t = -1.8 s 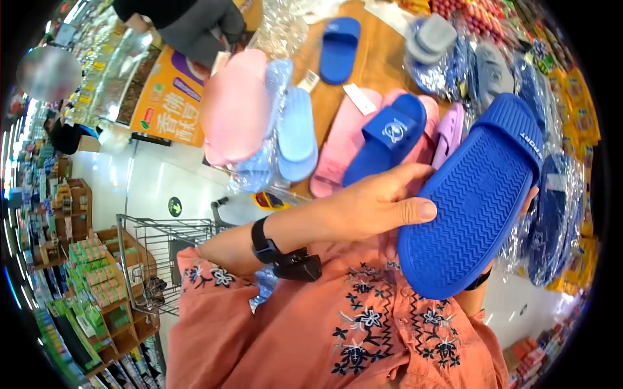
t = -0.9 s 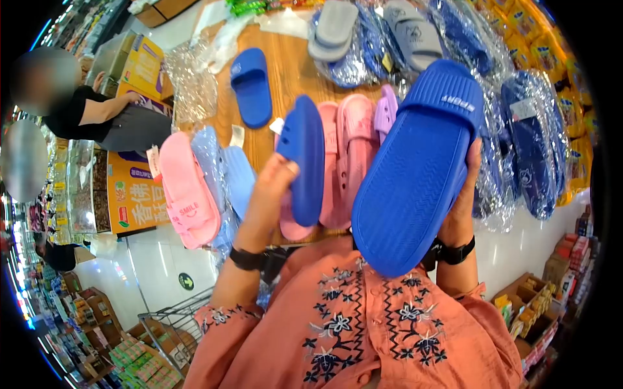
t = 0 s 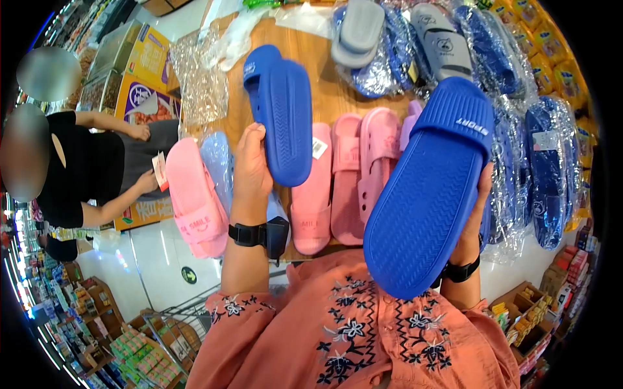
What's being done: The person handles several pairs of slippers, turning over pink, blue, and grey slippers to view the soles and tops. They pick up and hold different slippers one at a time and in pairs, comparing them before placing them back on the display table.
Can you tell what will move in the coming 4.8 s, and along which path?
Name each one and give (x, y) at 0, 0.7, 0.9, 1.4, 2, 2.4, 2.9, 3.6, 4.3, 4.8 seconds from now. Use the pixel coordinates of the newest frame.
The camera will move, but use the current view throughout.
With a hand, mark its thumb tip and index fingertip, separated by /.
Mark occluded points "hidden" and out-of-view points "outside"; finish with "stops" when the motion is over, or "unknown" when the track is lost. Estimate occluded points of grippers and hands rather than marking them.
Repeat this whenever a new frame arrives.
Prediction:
blue slipper with bear logo: (287, 123) (276, 74) (306, 69) (311, 73) (276, 34) stops
blue SPORT slipper with price tag: (423, 209) (426, 206) (427, 205) (440, 202) (439, 208) (423, 210) (375, 202) (306, 216) (307, 196) (377, 165)
blue SPORT slipper: (456, 119) (462, 128) (463, 125) (472, 132) (473, 137) (459, 127) (414, 135) (342, 124) (335, 107) (398, 94)
left hand: (258, 128)/(270, 118) (275, 63)/(265, 67) (325, 80)/(311, 65) (326, 89)/(311, 82) (460, 66)/(452, 65) (395, 136)/(385, 121) (379, 253)/(344, 161) (242, 198)/(327, 189) (265, 209)/(308, 180) (382, 221)/(347, 147)
right hand: (491, 163)/(449, 146) (488, 162)/(438, 147) (494, 160)/(439, 141) (499, 165)/(444, 141) (500, 170)/(454, 146) (485, 161)/(438, 144) (431, 152)/(395, 123) (422, 137)/(387, 130) (400, 134)/(364, 113) (418, 131)/(375, 120)

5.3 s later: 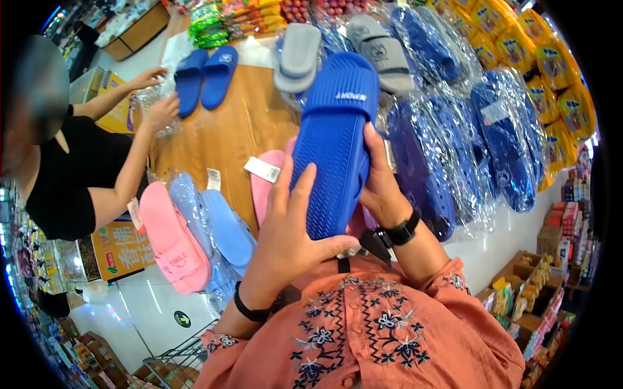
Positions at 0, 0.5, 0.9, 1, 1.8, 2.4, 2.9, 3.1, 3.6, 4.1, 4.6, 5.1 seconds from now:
blue SPORT slipper with price tag: (329, 163) (315, 171) (336, 164) (351, 168) (369, 166) (366, 176) (368, 205) (362, 213) (318, 230) (303, 232) stops
blue SPORT slipper: (343, 95) (338, 109) (358, 104) (379, 106) (392, 113) (387, 113) (391, 120) (396, 138) (367, 151) (346, 150) stops
left hand: (350, 242)/(310, 164) (313, 244)/(293, 179) (338, 235)/(317, 170) (334, 214)/(324, 163) (345, 103)/(342, 94) (344, 211)/(312, 163) (365, 285)/(333, 201) (370, 285)/(344, 209) (239, 261)/(272, 217) (224, 252)/(268, 215) (228, 250)/(264, 214) (229, 254)/(267, 215)
right hand: (364, 123)/(332, 118) (366, 124)/(326, 122) (388, 120)/(339, 119) (411, 120)/(356, 117) (421, 128)/(379, 127) (416, 132)/(369, 126) (417, 137)/(363, 131) (419, 146)/(370, 135) (421, 162)/(385, 148) (404, 170)/(372, 153) (402, 167)/(372, 152) (401, 165)/(370, 149)

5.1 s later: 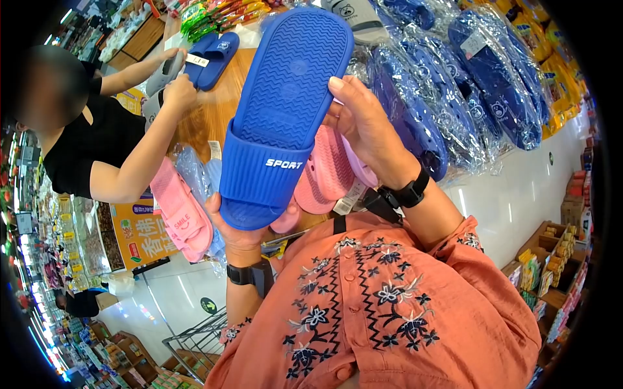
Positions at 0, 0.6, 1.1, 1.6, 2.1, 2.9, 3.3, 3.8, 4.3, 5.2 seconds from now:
blue SPORT slipper with price tag: (268, 160) (307, 152) (220, 158) (225, 187) (220, 176) (208, 152) (209, 151) (223, 150) (231, 152) (196, 231)
blue SPORT slipper: (294, 81) (325, 72) (353, 75) (319, 139) (333, 158) (347, 155) (350, 156) (355, 158) (355, 155) (346, 157)
left hand: (209, 194)/(246, 160) (307, 225)/(292, 163) (168, 221)/(196, 187) (166, 199)/(180, 192) (144, 183)/(157, 170) (145, 171)/(161, 142) (141, 172)/(157, 144) (143, 171)/(158, 146) (176, 180)/(191, 155) (182, 186)/(195, 149)
right hand: (339, 78)/(316, 76) (363, 43)/(317, 48) (401, 24)/(345, 22) (335, 78)/(285, 98) (354, 108)/(313, 128) (369, 108)/(328, 121) (374, 112)/(332, 122) (386, 112)/(340, 123) (385, 109)/(336, 123) (372, 108)/(323, 125)

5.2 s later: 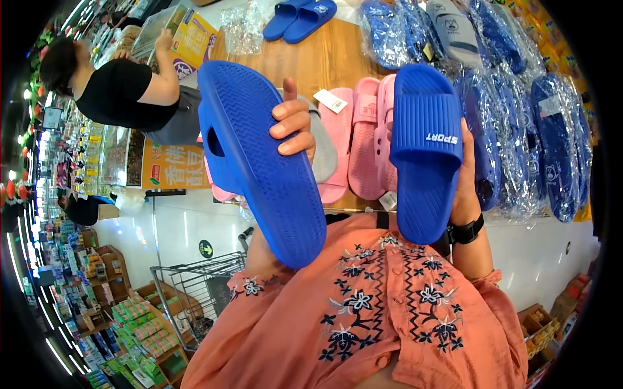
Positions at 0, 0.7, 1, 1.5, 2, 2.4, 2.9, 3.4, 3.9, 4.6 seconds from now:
blue SPORT slipper with price tag: (261, 163) (278, 157) (291, 159) (316, 162) (324, 174) (342, 169) (400, 160) (347, 123) (336, 147) (332, 146)
blue SPORT slipper: (425, 152) (425, 152) (434, 156) (444, 161) (450, 167) (458, 175) (459, 167) (406, 144) (417, 141) (409, 133)
left hand: (264, 113)/(296, 82) (280, 104)/(304, 82) (298, 99)/(325, 81) (323, 101)/(352, 82) (335, 107)/(365, 90) (338, 127)/(366, 114) (367, 134)/(379, 122) (337, 125)/(363, 115) (312, 134)/(361, 133) (308, 129)/(356, 120)
right hand: (464, 119)/(415, 115) (466, 117)/(419, 115) (468, 123)/(435, 122) (476, 127)/(446, 128) (488, 131)/(446, 130) (494, 139)/(446, 130) (496, 129)/(456, 114) (439, 110)/(409, 116) (455, 111)/(446, 113) (438, 108)/(437, 106)

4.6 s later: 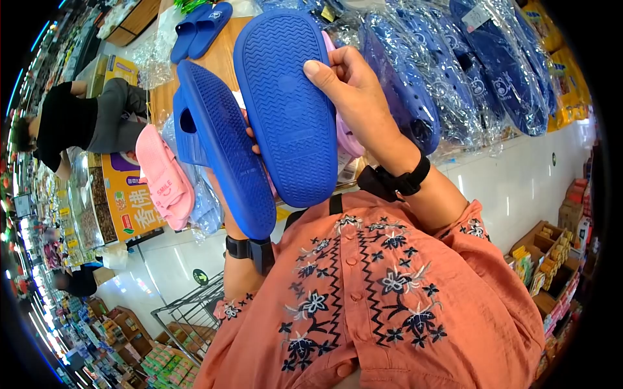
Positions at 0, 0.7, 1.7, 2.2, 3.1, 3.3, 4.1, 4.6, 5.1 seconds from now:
blue SPORT slipper with price tag: (222, 151) (207, 167) (203, 167) (203, 168) (203, 170) (203, 165) (260, 134) (209, 141) (233, 144)
blue SPORT slipper: (287, 107) (265, 133) (259, 133) (260, 134) (257, 135) (261, 130) (280, 124) (293, 120) (301, 120)
left hand: (196, 145)/(236, 117) (200, 172)/(225, 153) (201, 174)/(222, 156) (203, 176)/(223, 158) (204, 173)/(219, 155) (203, 172)/(218, 155) (213, 146)/(220, 128) (169, 143)/(171, 125) (202, 146)/(208, 128)
right hand: (306, 66)/(314, 65) (283, 82)/(285, 78) (275, 87)/(281, 80) (275, 87)/(282, 84) (270, 88)/(276, 88) (287, 79)/(283, 96) (294, 96)/(263, 105) (322, 78)/(279, 86) (326, 82)/(287, 93)

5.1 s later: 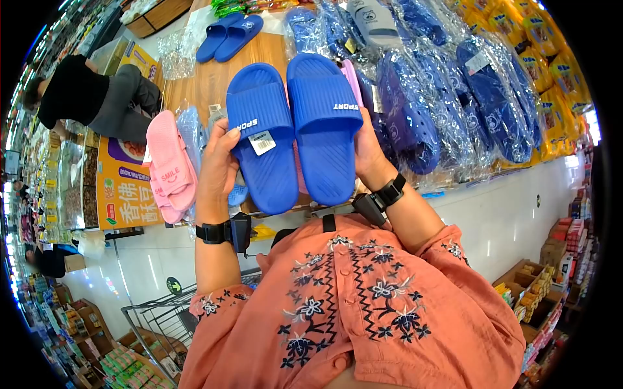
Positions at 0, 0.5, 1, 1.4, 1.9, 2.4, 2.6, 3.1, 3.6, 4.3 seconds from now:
blue SPORT slipper with price tag: (263, 136) (267, 134) (267, 138) (259, 134) (166, 145) (254, 151) (267, 136) (282, 147) (286, 142) (306, 182)
blue SPORT slipper: (324, 128) (327, 125) (327, 127) (324, 124) (320, 104) (312, 48) (317, 47) (322, 44) (315, 53) (308, 84)
left hand: (235, 130)/(240, 118) (239, 131)/(243, 119) (230, 126)/(240, 117) (224, 127)/(227, 114) (136, 186)/(141, 147) (233, 172)/(217, 158) (260, 169)/(238, 147) (263, 168)/(252, 149) (270, 167)/(257, 146) (257, 220)/(269, 192)
right hand: (352, 100)/(317, 103) (354, 98)/(324, 100) (354, 99)/(325, 100) (355, 97)/(325, 99) (348, 64)/(316, 62) (337, 36)/(306, 31) (339, 42)/(308, 36) (353, 43)/(317, 41) (347, 54)/(304, 58) (348, 78)/(294, 87)

